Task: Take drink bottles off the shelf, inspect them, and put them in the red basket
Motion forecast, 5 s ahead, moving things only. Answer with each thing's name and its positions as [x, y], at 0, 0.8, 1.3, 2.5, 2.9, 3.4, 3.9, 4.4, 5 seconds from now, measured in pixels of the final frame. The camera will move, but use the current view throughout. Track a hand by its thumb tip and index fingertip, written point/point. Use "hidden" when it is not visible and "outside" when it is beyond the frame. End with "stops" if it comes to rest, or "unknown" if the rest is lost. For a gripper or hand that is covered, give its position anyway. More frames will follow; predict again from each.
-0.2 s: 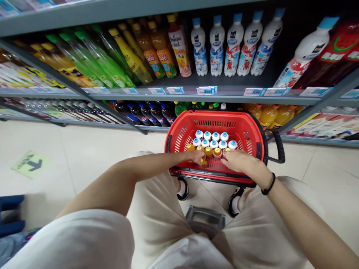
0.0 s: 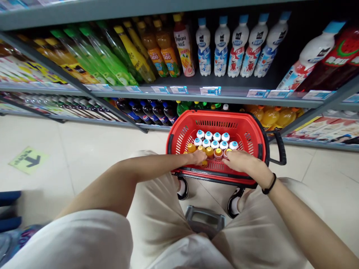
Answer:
yellow Schweppes bottle: [137, 58] [137, 58] [137, 58] [142, 64] [141, 64] [141, 69] [193, 133] [201, 133] [201, 136]
right hand: [224, 159]/[228, 160] [223, 160]/[228, 160] [225, 163]/[225, 166] [215, 167]/[223, 170] [216, 168]/[221, 171] [210, 148]/[211, 154] [196, 142]/[193, 144] [211, 133]/[197, 153] [211, 134]/[196, 159]

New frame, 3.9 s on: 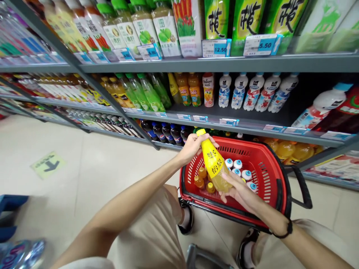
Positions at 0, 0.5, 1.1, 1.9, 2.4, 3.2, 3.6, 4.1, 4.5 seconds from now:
left hand: [212, 135]/[212, 145] [217, 134]/[223, 145] [219, 139]/[222, 150] [220, 139]/[222, 151] [220, 139]/[222, 150] [220, 138]/[224, 149] [220, 140]/[225, 149] [220, 143]/[225, 150] [219, 144]/[223, 150]
right hand: [219, 174]/[213, 174] [234, 166]/[218, 185] [231, 166]/[215, 190] stops

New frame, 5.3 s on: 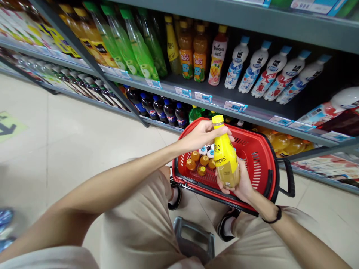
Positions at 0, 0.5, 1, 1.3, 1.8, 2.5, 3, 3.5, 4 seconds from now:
yellow Schweppes bottle: [225, 154] [224, 152] [219, 141] [217, 144] [219, 147] [219, 143] [222, 142] [223, 146] [218, 146]
left hand: [233, 130]/[231, 137] [234, 130]/[231, 137] [227, 115]/[222, 122] [226, 117]/[220, 123] [222, 116]/[219, 121] [214, 108]/[212, 118] [214, 108]/[213, 118] [218, 110]/[216, 123] [218, 113]/[216, 125]
right hand: [235, 154]/[215, 175] [236, 155]/[217, 164] [223, 163]/[223, 159] [221, 165]/[221, 160] [233, 157]/[217, 168] [235, 156]/[226, 164] [225, 168]/[238, 151] [240, 163]/[230, 166] [219, 173]/[224, 159]

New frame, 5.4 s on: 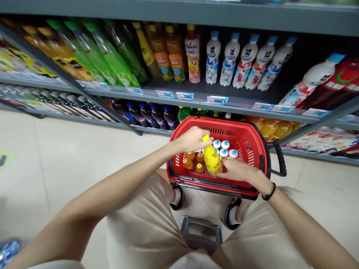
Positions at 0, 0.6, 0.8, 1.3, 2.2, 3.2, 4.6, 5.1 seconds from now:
yellow Schweppes bottle: [211, 156] [211, 167] [212, 168] [208, 169] stops
green apple drink bottle: [115, 58] [115, 58] [115, 58] [115, 58] [118, 63] [191, 117] [203, 147] [201, 152]
left hand: [212, 140]/[204, 144] [213, 169]/[211, 168] [215, 172]/[212, 170] [218, 164]/[215, 163] [118, 54]/[89, 35] [189, 106]/[188, 100] [210, 125]/[203, 129] [188, 104]/[202, 122]
right hand: [219, 174]/[219, 167] [225, 169]/[229, 166] [226, 168]/[229, 165] [225, 170]/[227, 169] [225, 162]/[228, 167] [218, 145]/[216, 154] [200, 180]/[204, 162] [199, 184]/[200, 167]

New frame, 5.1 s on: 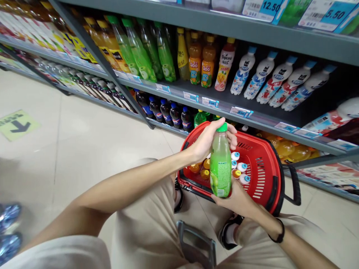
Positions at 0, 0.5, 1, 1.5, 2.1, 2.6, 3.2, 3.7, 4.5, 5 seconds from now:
green apple drink bottle: [221, 162] [222, 162] [223, 157] [225, 152] [227, 151] [227, 143] [230, 146] [226, 144] stops
left hand: [231, 117]/[234, 135] [230, 118]/[234, 132] [226, 116]/[230, 126] [226, 116]/[230, 123] [236, 136]/[234, 126] [233, 130]/[229, 122] [236, 128]/[229, 125] [231, 124]/[225, 126] [230, 121]/[225, 126] [231, 120]/[225, 124]
right hand: [211, 195]/[213, 176] [214, 199]/[217, 174] [215, 191]/[224, 165] [219, 188]/[230, 172] [219, 186]/[232, 171] [235, 176]/[232, 170] [251, 165]/[228, 177] [243, 161]/[229, 166] [238, 170]/[229, 173] [247, 164]/[230, 181]

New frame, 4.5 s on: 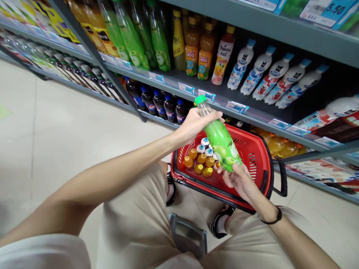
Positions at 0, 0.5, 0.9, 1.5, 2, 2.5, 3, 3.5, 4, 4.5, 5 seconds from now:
green apple drink bottle: [219, 137] [220, 135] [229, 134] [228, 134] [225, 134] [229, 134] [234, 152] [227, 179] [219, 176] [217, 179] [217, 179]
left hand: [226, 114]/[221, 120] [227, 113]/[221, 117] [234, 129]/[229, 115] [232, 119]/[227, 115] [230, 116]/[227, 112] [226, 109]/[224, 115] [243, 146]/[235, 138] [227, 182]/[227, 177] [218, 177]/[219, 176] [222, 146]/[221, 146] unknown
right hand: [231, 163]/[223, 166] [241, 158]/[223, 174] [247, 150]/[228, 168] [228, 160]/[232, 157] [239, 155]/[224, 163] [245, 149]/[227, 169] [240, 160]/[239, 162] [250, 161]/[247, 159] [245, 162]/[242, 162] [240, 166]/[239, 169] [237, 168]/[235, 173]

